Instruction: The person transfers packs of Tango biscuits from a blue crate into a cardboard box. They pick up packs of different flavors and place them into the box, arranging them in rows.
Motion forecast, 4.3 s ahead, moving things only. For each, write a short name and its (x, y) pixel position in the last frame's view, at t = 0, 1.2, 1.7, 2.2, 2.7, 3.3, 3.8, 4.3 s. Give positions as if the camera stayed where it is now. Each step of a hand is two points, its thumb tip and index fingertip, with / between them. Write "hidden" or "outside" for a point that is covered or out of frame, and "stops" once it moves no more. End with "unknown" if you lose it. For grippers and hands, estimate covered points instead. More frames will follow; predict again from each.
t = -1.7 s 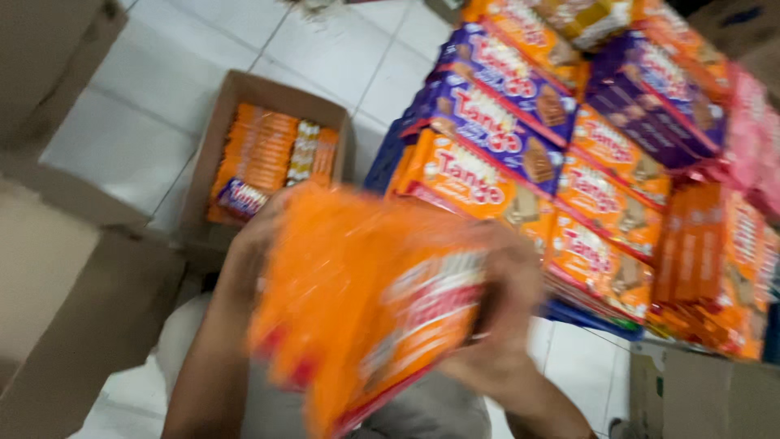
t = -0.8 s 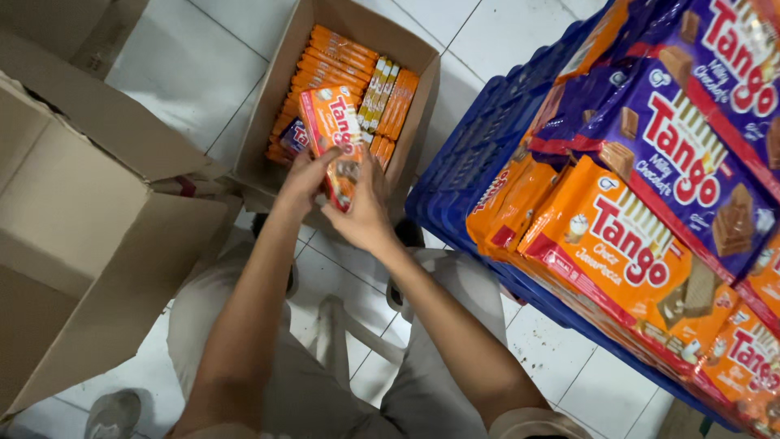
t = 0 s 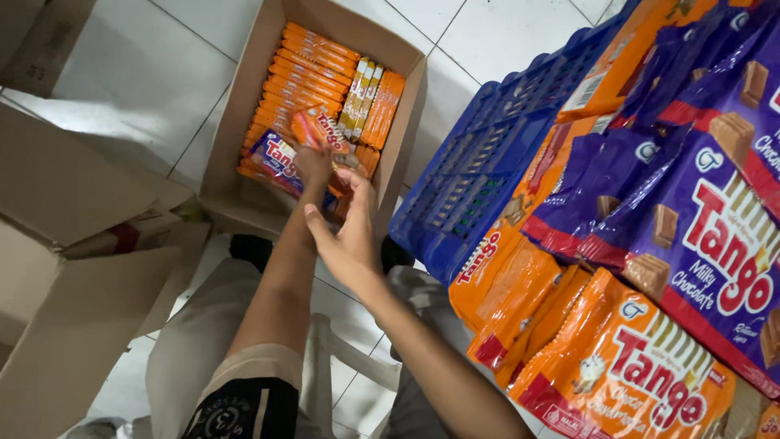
orange Tango pack stack: outside outside outside outside (220, 283) (281, 177) (325, 148) (355, 118)
left hand: (333, 147)/(304, 148) (370, 254)/(329, 271) (357, 241)/(336, 226) (352, 234)/(343, 226) (250, 165)/(273, 161) (271, 169)/(278, 181) (344, 151)/(326, 162) (353, 123)/(338, 127)
right hand: (310, 213)/(342, 176) outside outside outside (274, 364)/(308, 283) (267, 260)/(290, 199) (296, 221)/(329, 187) (307, 213)/(332, 192)

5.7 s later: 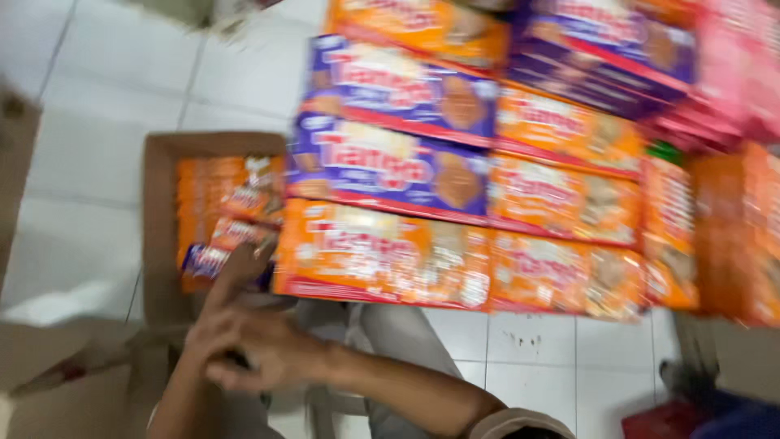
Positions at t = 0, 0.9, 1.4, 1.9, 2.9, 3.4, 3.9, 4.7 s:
orange Tango pack stack: (737, 232) (737, 233) outside (191, 371) (185, 256) (197, 203) (199, 202) (205, 206)
left hand: (272, 243)/(274, 255) (314, 306)/(295, 303) (294, 299)/(279, 288) (159, 345)/(159, 350) (200, 242)/(171, 255) (208, 217)/(175, 198) (200, 215)/(189, 190) (197, 194)/(161, 165)
right hand: (214, 376)/(204, 361) (755, 316)/outside outside outside/(339, 399) (191, 317)/(200, 271) (192, 318)/(199, 293) (200, 322)/(203, 299) (214, 352)/(214, 330)

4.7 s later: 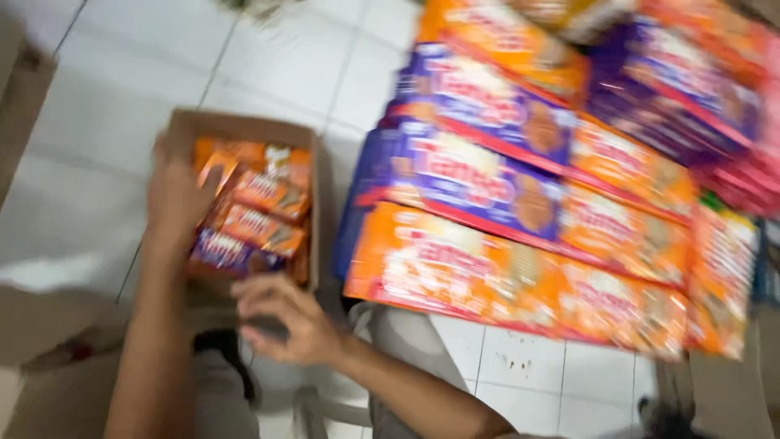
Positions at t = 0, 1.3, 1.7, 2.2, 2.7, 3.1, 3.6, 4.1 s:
pink Tango pack stack: hidden outside outside outside (298, 344) (201, 248) (228, 243) (258, 232)
left hand: (223, 172)/(189, 137) (321, 276)/(302, 262) (326, 271)/(301, 259) (310, 267)/(293, 254) (230, 245)/(231, 241) (129, 269)/(183, 261) (246, 258)/(221, 257) (263, 248)/(252, 243)
right hand: (240, 342)/(241, 318) outside outside outside (467, 428)/(458, 331) (234, 288)/(252, 262) (245, 272)/(268, 242) (254, 265)/(269, 248)

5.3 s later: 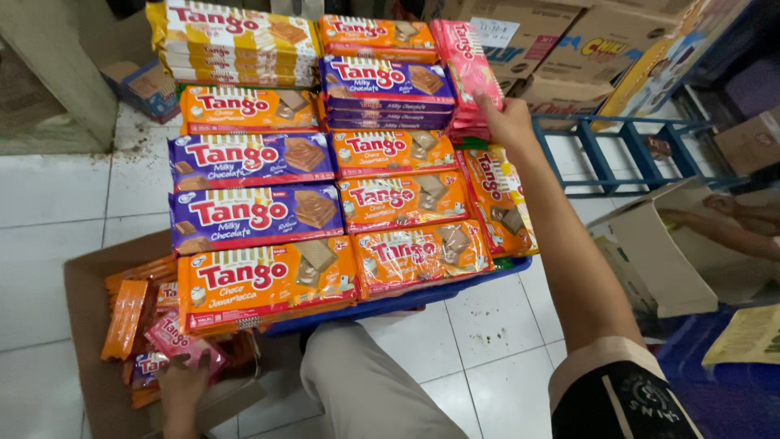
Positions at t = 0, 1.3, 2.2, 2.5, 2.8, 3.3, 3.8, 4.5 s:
pink Tango pack stack: (469, 73) (66, 371) (191, 305) (200, 297) (203, 313) (212, 322) (222, 331) (222, 331)
purple Tango pack stack: (388, 89) (388, 89) (388, 89) (388, 89) (388, 89) (388, 89) (387, 99) (448, 136)
left hand: (211, 351)/(192, 358) (41, 402)/(64, 381) (176, 342)/(163, 349) (186, 354)/(168, 362) (203, 308)/(180, 309) (215, 373)/(208, 370) (216, 376)/(209, 376) (186, 382)/(182, 377)
right hand: (480, 95)/(489, 123) (101, 403)/(110, 362) (139, 359)/(148, 330) (147, 353)/(150, 324) (113, 409)/(117, 385) (424, 218)/(430, 182) (429, 142)/(456, 80) (455, 191)/(527, 119)

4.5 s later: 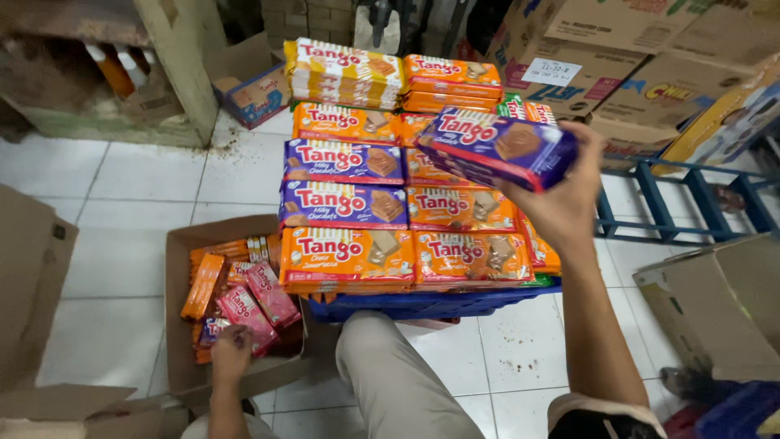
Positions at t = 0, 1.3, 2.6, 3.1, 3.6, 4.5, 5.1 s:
purple Tango pack stack: (497, 149) (191, 332) (204, 318) (222, 323) (220, 324) (201, 319) (201, 319)
orange Tango pack stack: (452, 80) (452, 80) (452, 80) (456, 83) (450, 92) (246, 364) (179, 315)
left hand: (251, 336)/(247, 331) (193, 318)/(160, 325) (238, 297)/(214, 289) (266, 334)/(245, 337) (260, 335)/(242, 334) (192, 320)/(207, 320) (196, 321)/(183, 333)
right hand: (498, 187)/(559, 137) (205, 340)/(225, 291) (269, 363)/(248, 356) (470, 113)/(493, 64) (460, 129)/(472, 68) (231, 404)/(252, 341) (207, 354)/(205, 305)

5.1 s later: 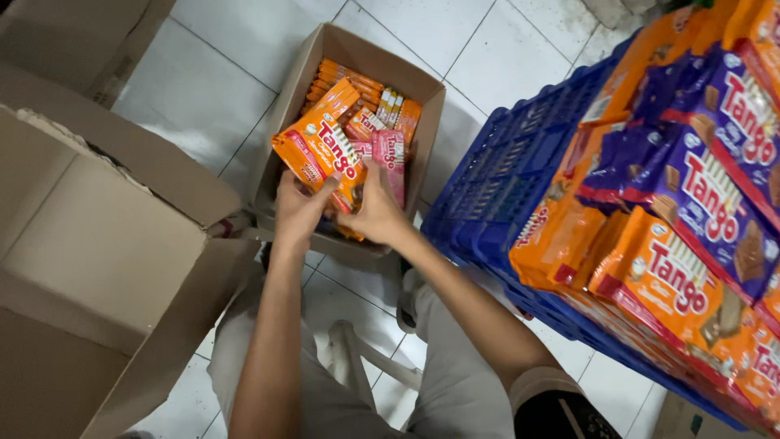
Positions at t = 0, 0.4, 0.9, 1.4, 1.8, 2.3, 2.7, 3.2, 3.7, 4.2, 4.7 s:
purple Tango pack stack: (325, 160) (325, 160) (324, 172) (325, 174) (322, 177) (322, 177) (322, 177) (322, 177) (322, 177) hidden hidden
orange Tango pack stack: (323, 152) (336, 100) (340, 114) stops
yellow and white Tango pack stack: outside outside outside outside outside outside outside outside (624, 179) (379, 181) (340, 164)
left hand: (347, 181)/(319, 177) (349, 173)/(313, 159) (378, 198)/(346, 187) (387, 205)/(352, 188) (367, 202)/(338, 189) (422, 230)/(410, 200) (433, 231)/(432, 207) (431, 206)/(423, 189) (374, 171)/(377, 158) (310, 172)/(349, 168) (356, 173)/(326, 159)
right hand: (338, 223)/(359, 164) (351, 149)/(356, 90) (360, 139)/(343, 94) (351, 138)/(342, 95) (383, 142)/(409, 114) outside outside outside (693, 335)/outside (401, 274)/(450, 208) (361, 215)/(382, 176)

